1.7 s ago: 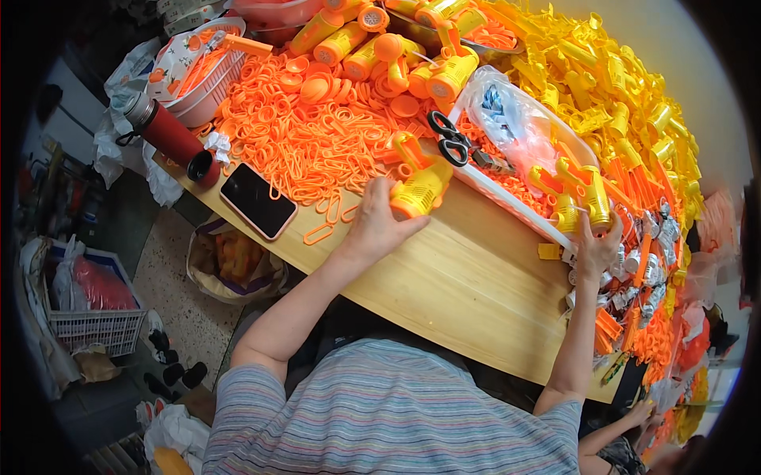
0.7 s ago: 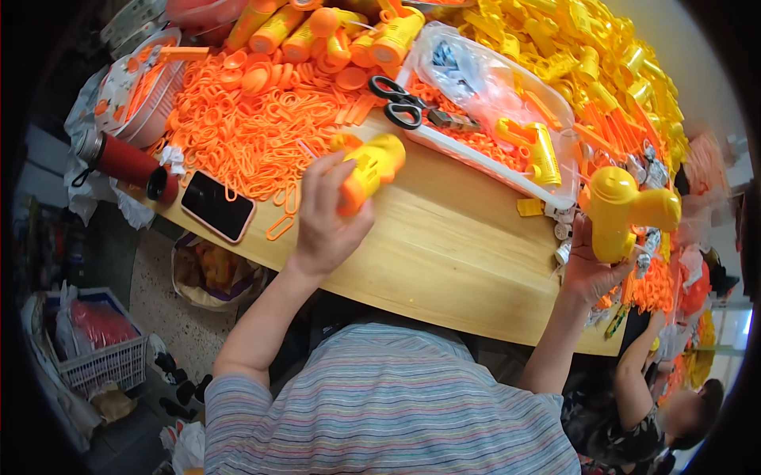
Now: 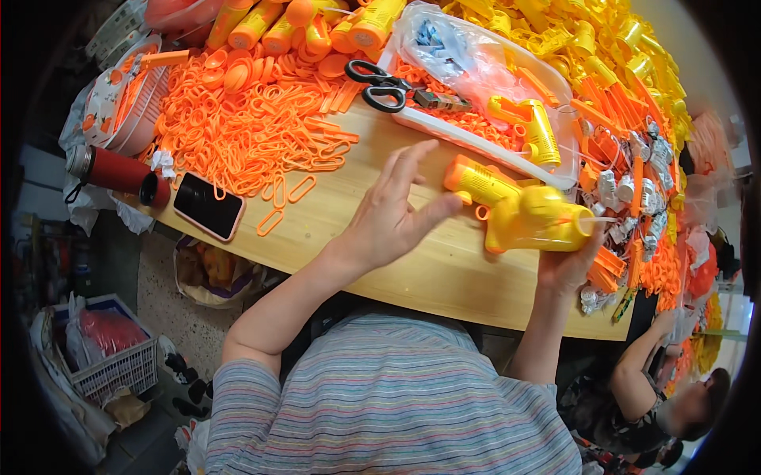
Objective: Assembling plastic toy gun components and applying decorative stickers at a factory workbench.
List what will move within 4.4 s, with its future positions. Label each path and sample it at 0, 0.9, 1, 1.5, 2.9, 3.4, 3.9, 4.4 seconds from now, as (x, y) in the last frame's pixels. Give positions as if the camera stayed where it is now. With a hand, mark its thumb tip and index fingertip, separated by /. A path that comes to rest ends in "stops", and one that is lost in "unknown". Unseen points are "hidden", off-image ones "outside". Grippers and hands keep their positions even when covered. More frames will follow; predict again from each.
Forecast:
yellow toy gun: (541, 222) (420, 240) stops
large orange nozzle ring: hidden hidden hidden hidden hidden hidden (276, 49) (287, 83)
left hand: (454, 212)/(426, 144) (278, 104)/(265, 92) (256, 84)/(235, 70) (250, 96)/(244, 79) (277, 81)/(266, 77) (326, 68)/(312, 56) (272, 44)/(274, 48) (284, 103)/(294, 69)
right hand: (598, 222)/(575, 202) (429, 217)/(426, 199) (424, 221)/(423, 202) (432, 216)/(426, 205) (434, 225)/(433, 209) (432, 225)/(430, 210) (431, 223)/(431, 207) (427, 220)/(428, 204)

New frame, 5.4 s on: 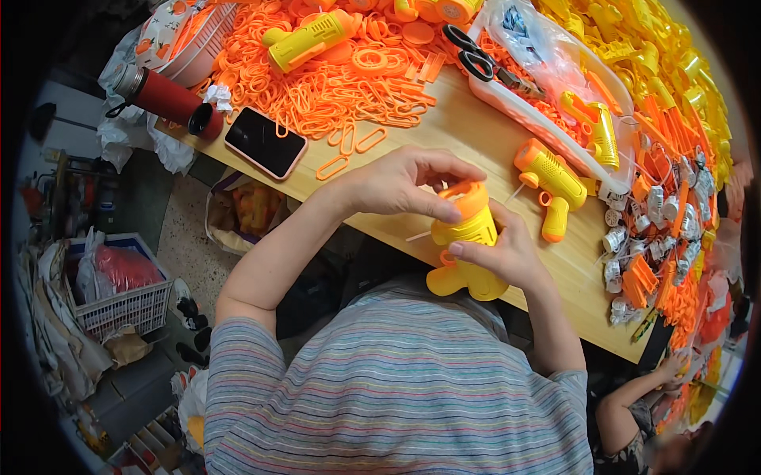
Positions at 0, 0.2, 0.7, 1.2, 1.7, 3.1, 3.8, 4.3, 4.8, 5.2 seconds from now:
yellow toy gun: (468, 241) (463, 249) (446, 275) (434, 288) (437, 191) (450, 185) (445, 206) (434, 209) (424, 222) (432, 200)
large orange nozzle ring: (463, 197) (450, 215) (433, 250) hidden hidden hidden hidden hidden hidden hidden
orange dome cap: (417, 32) (417, 32) (417, 32) (417, 32) (417, 32) (420, 111) (444, 199) (436, 204) (431, 195) (426, 189)
left hand: (455, 215)/(481, 175) (438, 239)/(468, 200) (464, 222)/(464, 227) (444, 249)/(467, 239) (432, 126)/(450, 137) (428, 78)/(425, 87) (469, 156)/(448, 160) (456, 163)/(441, 166) (459, 166)/(437, 177) (452, 121)/(437, 116)
right hand: (452, 249)/(456, 214) (442, 260)/(444, 223) (424, 280)/(424, 249) (414, 302)/(415, 261) (468, 202)/(472, 156) (422, 204)/(458, 160) (410, 208)/(438, 170) (398, 213)/(430, 171) (394, 220)/(418, 181) (404, 203)/(431, 165)

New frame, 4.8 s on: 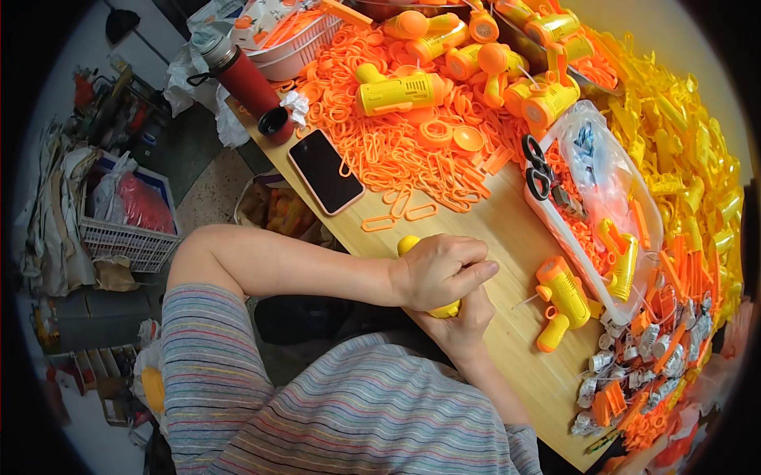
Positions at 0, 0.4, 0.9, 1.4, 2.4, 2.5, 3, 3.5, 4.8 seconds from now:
yellow toy gun: (442, 305) (456, 287) (463, 283) (465, 283) (480, 294) (479, 298) (478, 313) (452, 332) (490, 316)
yellow toy gun: (398, 94) (398, 94) (389, 58) (374, 60) stops
large orange nozzle ring: hidden hidden hidden hidden (455, 324) (453, 328) (459, 352) (436, 372) (459, 345)
orange dome cap: (457, 284) (455, 276) (468, 287) (469, 287) (518, 261) (516, 264) (507, 272) (476, 293) (524, 288)
small orange handle cap: hidden hidden hidden hidden (464, 198) (462, 221) (456, 248) hidden (489, 251)
left hand: (490, 271)/(468, 271) (499, 227)/(489, 217) (392, 76)/(392, 43) (421, 79)/(435, 63) (450, 203)/(471, 180) (449, 231)/(474, 207) (448, 260)/(466, 238) (459, 249)/(448, 273) (466, 210)/(469, 205)
right hand: (418, 292)/(451, 268) (432, 280)/(467, 257) (439, 290)/(478, 270) (439, 289)/(480, 269) (503, 267)/(500, 255) (505, 269)/(496, 257) (504, 279)/(486, 269) (467, 305)/(457, 289) (529, 308)/(508, 281)

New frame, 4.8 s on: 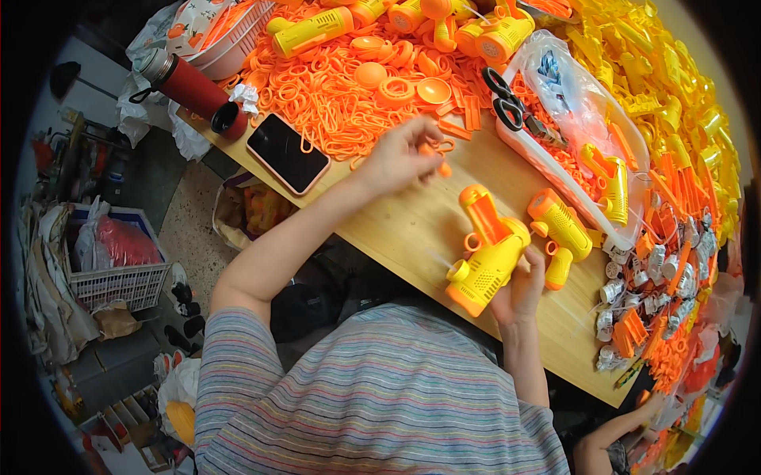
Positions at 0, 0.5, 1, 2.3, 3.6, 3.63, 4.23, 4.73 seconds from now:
yellow toy gun: (489, 264) (515, 260) (473, 270) (467, 263) (534, 239) (533, 240) (522, 235) (517, 224)
large orange nozzle ring: (464, 300) (510, 308) (486, 310) (478, 309) (498, 270) (497, 271) (484, 269) (471, 252)
small orange handle cap: (472, 196) (464, 216) (403, 243) hidden (526, 164) (526, 165) (506, 157) (514, 146)
small orange collar ring: hidden hidden hidden hidden (452, 218) (454, 218) (477, 231) (476, 213)
small orange plug: (442, 167) (446, 214) (495, 234) hidden hidden hidden hidden hidden
left hand: (438, 158)/(441, 153) (439, 219)/(444, 205) (488, 227)/(490, 219) (478, 194)/(486, 190) (437, 204)/(445, 209) (440, 206)/(446, 210) (487, 268)/(484, 220) (492, 276)/(473, 201)
right hand: (528, 247)/(499, 224) (552, 245)/(512, 234) (523, 229)/(459, 233) (489, 235)/(465, 221) (564, 248)/(544, 204) (561, 247)/(544, 203) (541, 236)/(520, 199) (531, 220)/(517, 190)

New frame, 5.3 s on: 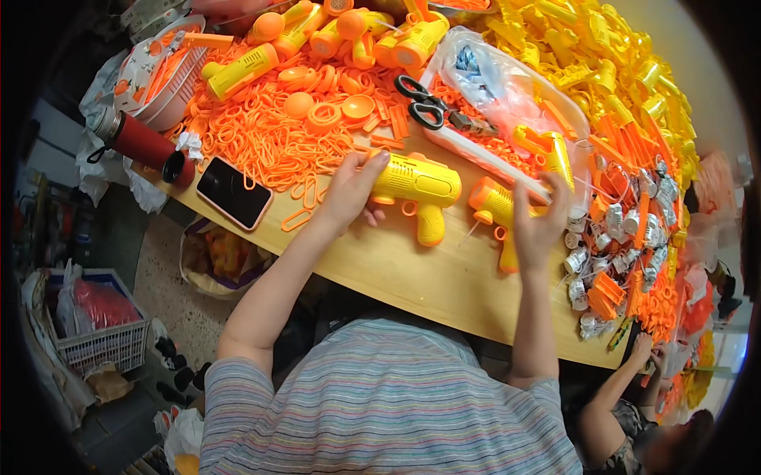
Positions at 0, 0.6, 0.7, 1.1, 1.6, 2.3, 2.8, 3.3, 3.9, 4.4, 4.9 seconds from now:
yellow toy gun: (415, 184) (448, 174) stops
yellow toy gun: (555, 158) (563, 153) (578, 148) (495, 222) (429, 243) (448, 265) (459, 275) (416, 280) (407, 303) (399, 319) (407, 254)
large orange nozzle ring: (415, 206) (413, 164) stops
small orange handle cap: (429, 240) (468, 231) stops
small orange collar ring: (382, 199) (422, 188) stops
large orange nozzle ring: (323, 116) (323, 116) (323, 116) (323, 116) (323, 116) (345, 155) (357, 225) (402, 243) (393, 276) hidden hidden
left hand: (382, 152)/(382, 165) (358, 203)/(323, 150) (355, 205)/(322, 148) (400, 211)/(379, 141) (350, 190)/(408, 212) (359, 173)/(342, 161) (366, 237)/(373, 191) (402, 261)/(418, 217) (413, 251)/(417, 256) (403, 284)/(425, 272) (393, 186)/(409, 197)
right hand: (522, 183)/(545, 175) (562, 168)/(582, 167) (577, 169)/(593, 165) (535, 229)/(533, 206) (475, 252)/(470, 205) (465, 245)/(457, 224) (463, 259)/(464, 228) (399, 290)/(403, 260) (387, 307)/(386, 280) (383, 332)/(382, 294) (425, 242)/(416, 209)

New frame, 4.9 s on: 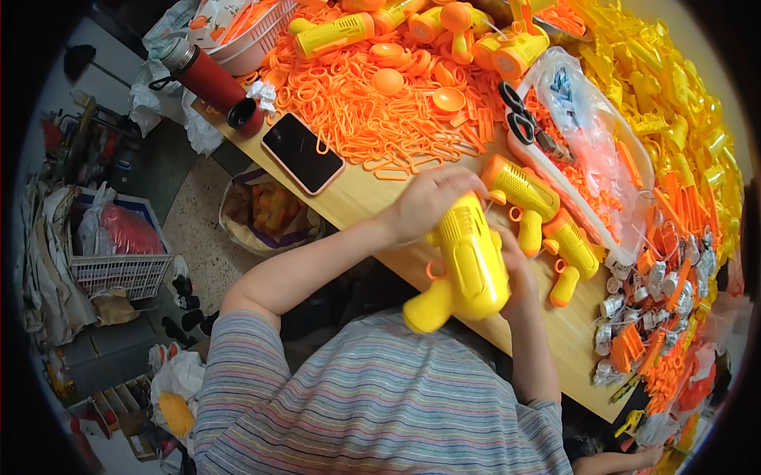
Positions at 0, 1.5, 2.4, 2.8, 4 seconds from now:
yellow toy gun: (470, 259) (452, 268) (445, 248) (464, 238) (471, 301)
orange dome cap: (448, 100) hidden (449, 253) (470, 243) (480, 252)
left hand: (474, 189)/(485, 203) (502, 223)/(481, 224) (408, 61)/(399, 55) (397, 66)/(397, 70) (457, 231)/(449, 246)
right hand: (489, 251)/(485, 216) (421, 260)/(447, 226) (424, 262)/(460, 230) (438, 254)/(474, 222) (479, 263)/(462, 251)

